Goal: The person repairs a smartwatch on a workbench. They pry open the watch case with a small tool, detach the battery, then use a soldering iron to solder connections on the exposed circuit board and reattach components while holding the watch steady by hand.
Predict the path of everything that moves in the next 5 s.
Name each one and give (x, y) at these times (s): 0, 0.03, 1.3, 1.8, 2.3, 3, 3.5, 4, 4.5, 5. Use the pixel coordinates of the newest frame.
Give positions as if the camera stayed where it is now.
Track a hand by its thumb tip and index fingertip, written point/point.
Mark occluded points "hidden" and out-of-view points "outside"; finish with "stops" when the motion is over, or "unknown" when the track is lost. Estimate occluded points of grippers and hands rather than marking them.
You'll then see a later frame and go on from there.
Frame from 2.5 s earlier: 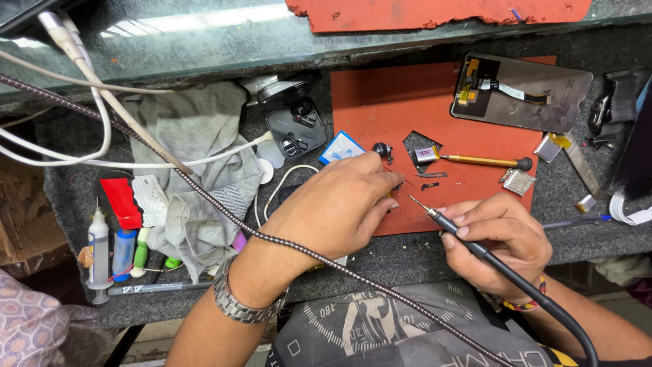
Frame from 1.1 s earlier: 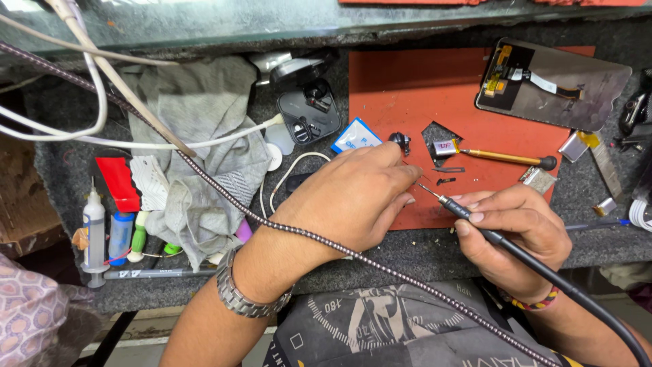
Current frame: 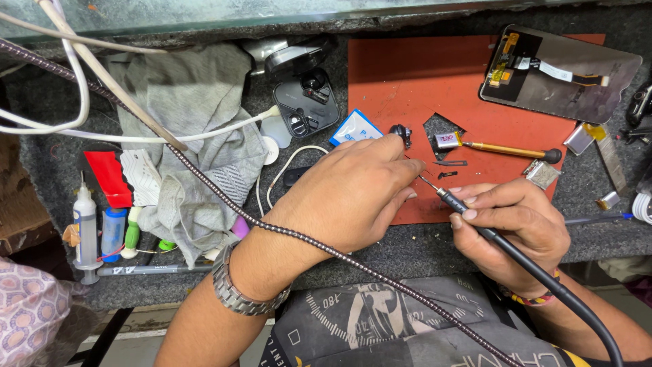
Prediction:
black soldering iron: (494, 236) (494, 235) (493, 240) (495, 240) (493, 241) (497, 241) (502, 235) (482, 212) (445, 201) (446, 195)
right hand: (454, 216)/(472, 213) (453, 217)/(472, 214) (452, 220)/(472, 217) (453, 221)/(473, 217) (453, 222)/(474, 219) (459, 221)/(481, 218) (471, 214)/(496, 215) (455, 192)/(460, 177) (409, 197)/(430, 179) (414, 184)/(433, 170)

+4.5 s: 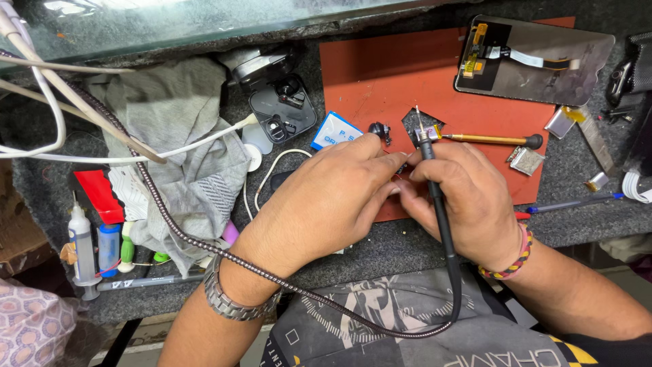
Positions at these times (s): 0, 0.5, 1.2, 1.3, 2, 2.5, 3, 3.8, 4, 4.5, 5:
black soldering iron: (436, 194) (437, 187) (449, 193) (458, 188) (501, 183) (483, 193) (468, 219) (462, 224) (467, 222) (477, 213) (479, 209)
small silver battery with yellow tape: hidden hidden hidden hidden (412, 157) (413, 170) (404, 176) (406, 179) (401, 180) hidden hidden
left hand: (390, 190)/(402, 164) (387, 189)/(406, 159) (386, 189)/(401, 159) (391, 184)/(402, 154) (409, 174)/(429, 148) (415, 187)/(441, 157) (416, 202)/(428, 171) (425, 219)/(431, 184) (416, 205)/(422, 189) (417, 202)/(430, 183) (415, 203)/(419, 184)
right hand: (401, 192)/(419, 172) (406, 178)/(422, 164) (413, 176)/(433, 167) (421, 173)/(440, 166) (459, 166)/(494, 165) (443, 178)/(476, 176) (430, 199)/(461, 202) (418, 215)/(454, 208) (426, 203)/(455, 206) (438, 193)/(471, 196) (440, 195)/(471, 192)

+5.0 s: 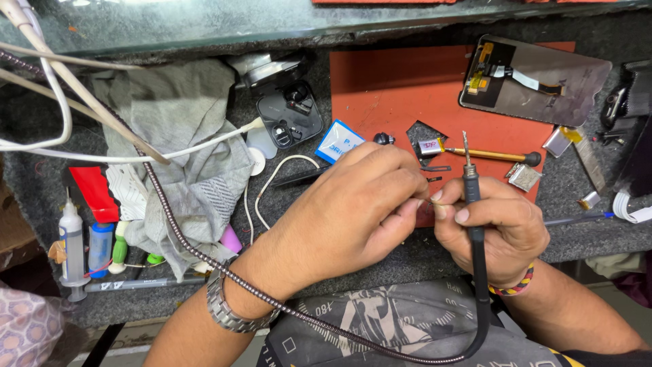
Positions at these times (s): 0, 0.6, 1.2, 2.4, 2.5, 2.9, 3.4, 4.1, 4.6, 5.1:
black soldering iron: (475, 222) (524, 231) (518, 251) (488, 246) (492, 246) (480, 270) (479, 268) (470, 266) (461, 271) (456, 272)
black smartwatch with exposed blue circuit board: hidden (406, 179) hidden (394, 188) (394, 189) (393, 192) (393, 194) (393, 198) stops
left hand: (415, 214)/(420, 195) (397, 196)/(399, 179) (395, 203)/(389, 195) (389, 201)/(381, 196) (387, 203)/(382, 198) (384, 202)/(379, 197) (385, 205)/(384, 198) (384, 211)/(384, 202) (380, 212)/(381, 203) (377, 208)/(375, 203)
right hand: (437, 206)/(468, 205) (491, 211)/(517, 209) (507, 260)/(506, 226) (502, 286)/(454, 213) (535, 283)/(463, 217) (442, 247)/(460, 242) (433, 245)/(450, 241) (424, 251)/(441, 242) (421, 258)/(430, 248) (413, 261)/(419, 254)

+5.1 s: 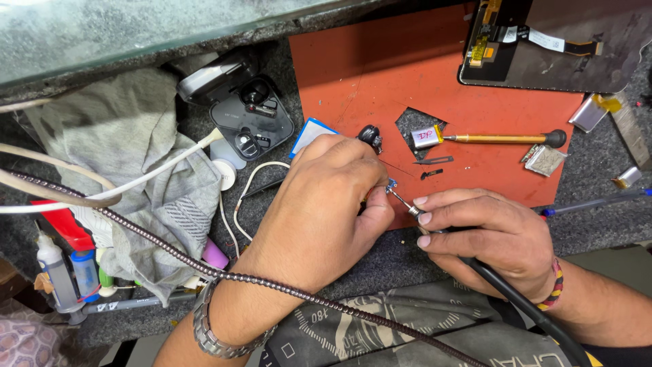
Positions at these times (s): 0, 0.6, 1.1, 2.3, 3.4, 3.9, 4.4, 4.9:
black soldering iron: (469, 258) (468, 260) (465, 262) (498, 229) (494, 232) (489, 232) (489, 233) (481, 251)
left hand: (377, 197)/(374, 191) (377, 200)/(374, 192) (376, 202)/(372, 195) (377, 205)/(373, 194) (375, 202)/(369, 198) (377, 201)/(374, 196) (378, 205)/(367, 201) (372, 209)/(369, 201)
right hand: (422, 246)/(426, 242) (421, 248)/(427, 243) (419, 249)/(425, 244) (442, 226)/(457, 215) (436, 223)/(454, 215) (435, 225)/(448, 215) (433, 224)/(447, 215) (427, 239)/(443, 231)

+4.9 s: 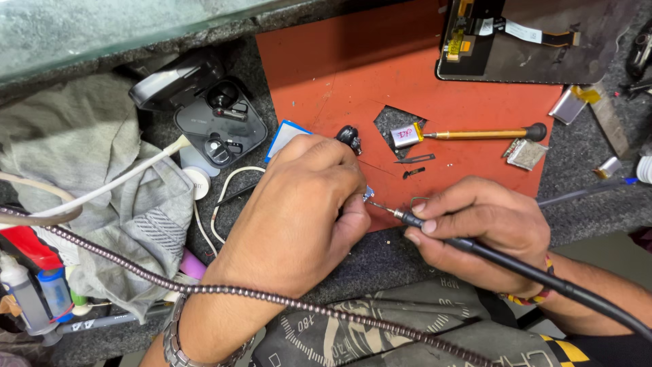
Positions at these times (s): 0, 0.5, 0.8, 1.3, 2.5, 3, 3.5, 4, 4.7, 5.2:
black soldering iron: (469, 245) (465, 250) (463, 251) (463, 250) (413, 197) (473, 158) outside (486, 22) (481, 11) outside
black smartwatch with exposed blue circuit board: (367, 193) (368, 195) (367, 196) (367, 195) (348, 184) (363, 150) outside outside outside outside
left hand: (358, 208)/(355, 200) (355, 217)/(357, 201) (355, 219)/(356, 202) (354, 220)/(354, 205) (330, 185)/(329, 174) (332, 142)/(326, 120) outside outside outside outside
right hand: (415, 235)/(430, 226) (412, 239)/(431, 231) (413, 242)/(429, 231) (412, 241)/(428, 230) (381, 179)/(388, 177) (423, 146)/(436, 152) outside (397, 24)/outside outside outside

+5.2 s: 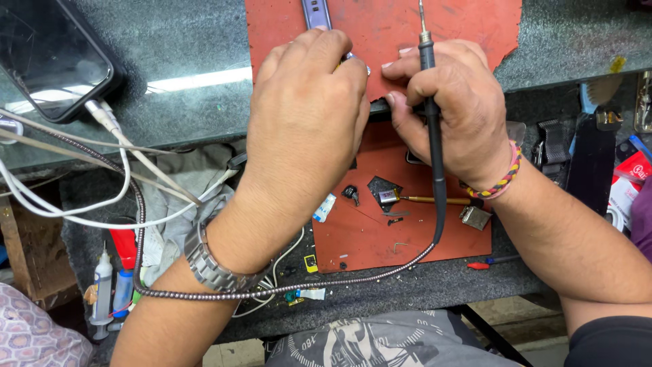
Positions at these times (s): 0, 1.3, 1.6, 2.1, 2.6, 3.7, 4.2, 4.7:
black soldering iron: (432, 110) (436, 127) (436, 134) (446, 105) (442, 100) (453, 116) stops
black smartwatch with exposed blue circuit board: (340, 55) (315, 54) stops
left hand: (361, 92)/(352, 80) (364, 144)/(358, 134) (382, 151)/(370, 145) (362, 122)/(353, 112) (354, 100)/(346, 86) (363, 109)/(355, 108) stops
right hand: (396, 91)/(416, 94) (381, 133)/(422, 125) (388, 139)/(423, 126) (398, 104)/(435, 102) (392, 92)/(429, 92) (412, 107)/(423, 98) (399, 107)/(416, 99) (406, 108)/(421, 105)

